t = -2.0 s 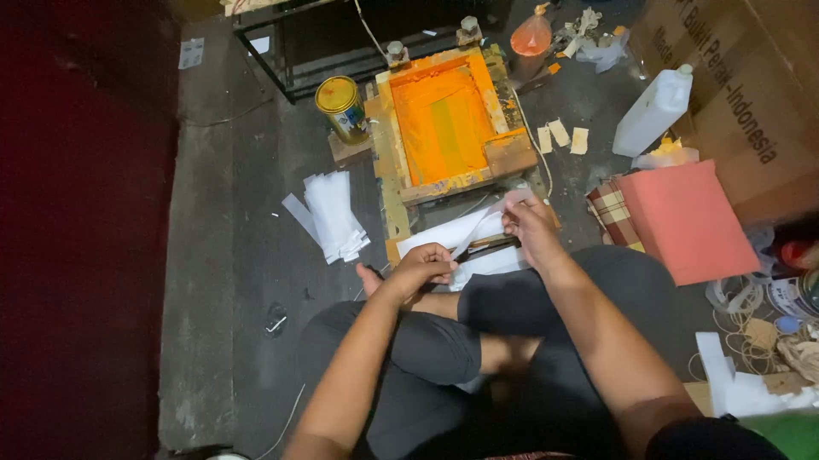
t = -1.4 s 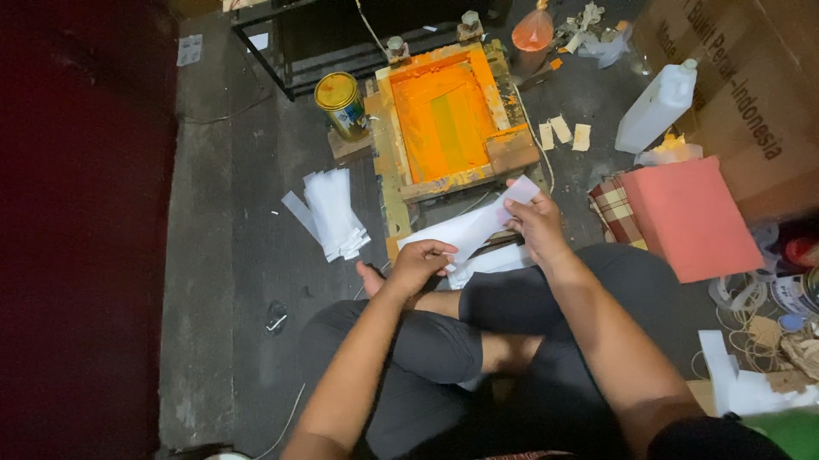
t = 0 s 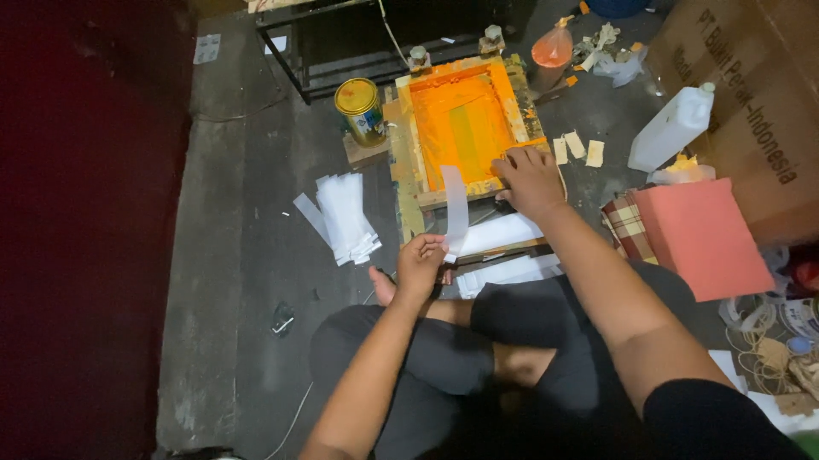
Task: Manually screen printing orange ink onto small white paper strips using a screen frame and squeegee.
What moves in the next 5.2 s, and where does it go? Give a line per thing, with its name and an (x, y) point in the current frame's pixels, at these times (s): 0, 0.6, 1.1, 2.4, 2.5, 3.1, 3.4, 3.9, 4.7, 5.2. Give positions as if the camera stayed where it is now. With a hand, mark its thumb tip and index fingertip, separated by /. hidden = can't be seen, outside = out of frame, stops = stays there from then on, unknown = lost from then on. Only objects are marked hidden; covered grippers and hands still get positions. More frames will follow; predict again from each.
wooden screen frame with orange ink: (463, 128) (461, 113) (453, 88) (446, 83) (447, 84) (450, 94) (458, 112) (458, 130) (451, 131) (448, 133)
small wooden squeegee: (527, 151) (524, 125) hidden hidden hidden hidden hidden hidden (513, 165) (477, 102)
single white paper strip: (456, 212) (465, 214) (462, 199) (462, 148) (462, 148) (469, 170) (469, 170) hidden hidden hidden
left hand: (448, 250)/(446, 241) (451, 259)/(450, 253) (444, 238)/(445, 231) (463, 194)/(454, 182) (463, 193)/(454, 182) (448, 213)/(437, 192) (414, 229)/(407, 209) (402, 239)/(397, 215) (424, 222)/(410, 201) (426, 221)/(413, 202)
right hand: (498, 196)/(494, 164) (494, 167)/(496, 148) (492, 114)/(493, 98) (489, 99)/(493, 78) (490, 98)/(493, 79) (494, 120)/(488, 106) (495, 163)/(493, 147) (494, 190)/(489, 155) (507, 171)/(506, 158) (478, 62)/(508, 81)

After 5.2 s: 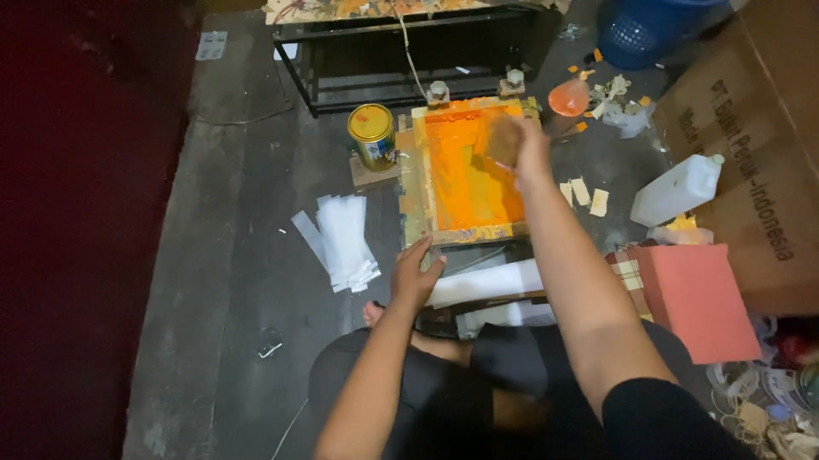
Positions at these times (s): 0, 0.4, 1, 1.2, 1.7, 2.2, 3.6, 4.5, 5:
small wooden squeegee: (503, 142) (474, 163) (486, 207) (489, 218) (489, 220) (484, 214) (489, 215) (476, 155) (480, 188)
right hand: (512, 107)/(534, 124) (467, 169)/(462, 162) (484, 213)/(478, 211) (489, 225)/(483, 222) (486, 227)/(483, 221) (483, 226)/(484, 219) (490, 222)/(489, 217) (477, 161)/(466, 150) (480, 194)/(475, 184)

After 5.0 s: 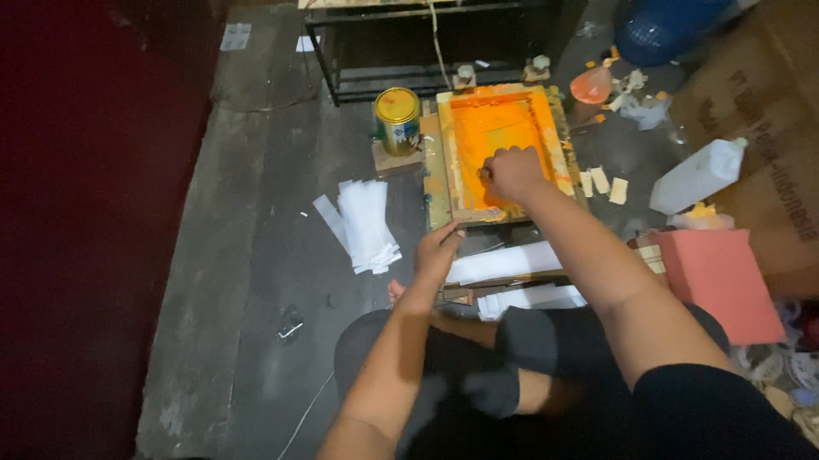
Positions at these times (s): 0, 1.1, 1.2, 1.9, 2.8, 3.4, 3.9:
small wooden squeegee: (495, 174) (504, 131) (500, 128) (499, 167) (499, 146) (488, 143) (504, 189)
right hand: (495, 180)/(490, 171) (506, 140)/(495, 127) (503, 136)/(494, 123) (496, 173)/(493, 166) (504, 156)/(490, 148) (488, 158)/(479, 143) (504, 194)/(499, 188)

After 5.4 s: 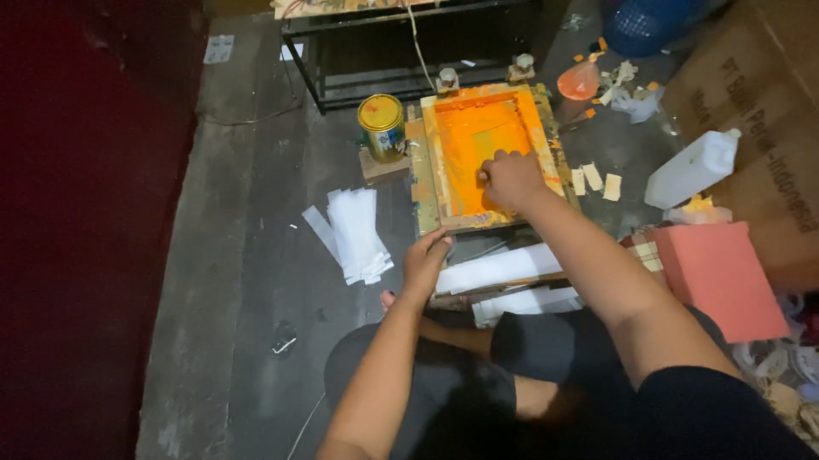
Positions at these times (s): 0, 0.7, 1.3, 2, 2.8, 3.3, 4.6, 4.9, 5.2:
small wooden squeegee: (493, 175) (495, 190) (482, 140) (496, 191) (484, 137) (488, 145) (488, 138) (482, 142) (486, 163)
right hand: (490, 183)/(485, 173) (496, 194)/(488, 186) (482, 147)/(474, 138) (493, 192)/(489, 190) (480, 145)/(477, 139) (488, 147)/(485, 143) (498, 141)/(491, 137) (482, 150)/(478, 139) (480, 168)/(484, 161)

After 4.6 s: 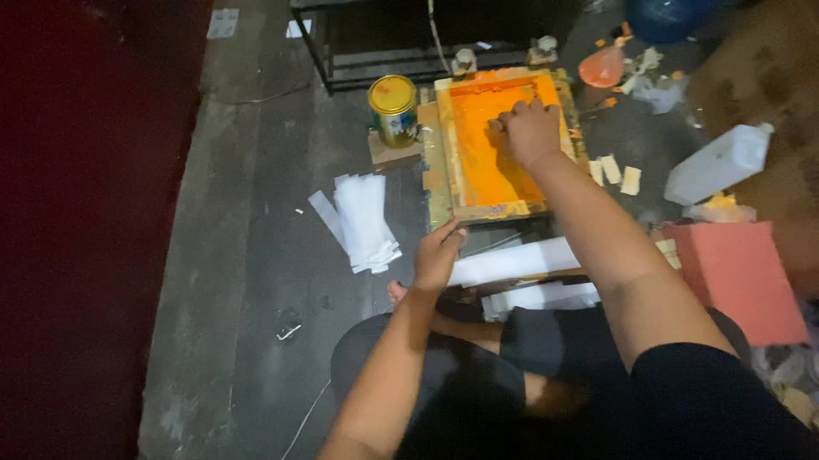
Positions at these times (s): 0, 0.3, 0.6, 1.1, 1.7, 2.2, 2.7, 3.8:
small wooden squeegee: (507, 125) (499, 130) (504, 152) (506, 197) (501, 128) (503, 155) (503, 195) (503, 175)
right hand: (517, 129)/(510, 125) (499, 138)/(495, 126) (497, 157)/(501, 150) (509, 205)/(508, 195) (506, 133)/(498, 127) (504, 164)/(502, 158) (500, 206)/(508, 199) (501, 187)/(502, 170)

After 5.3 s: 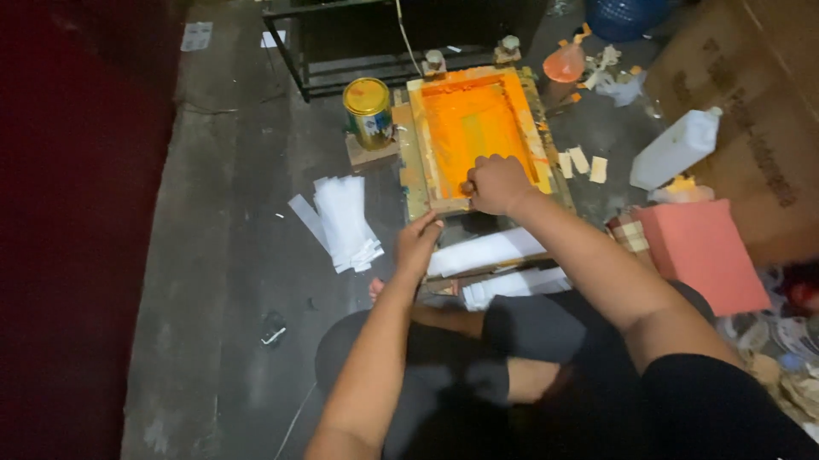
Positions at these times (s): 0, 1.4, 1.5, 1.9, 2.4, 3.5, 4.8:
small wooden squeegee: (476, 187) (481, 194) (482, 192) (473, 142) (465, 122) (472, 139) (501, 184)
right hand: (477, 195)/(476, 188) (481, 204)/(476, 191) (485, 202)/(479, 190) (478, 145)/(471, 141) (468, 134)/(459, 119) (474, 146)/(470, 146) (508, 196)/(493, 178)

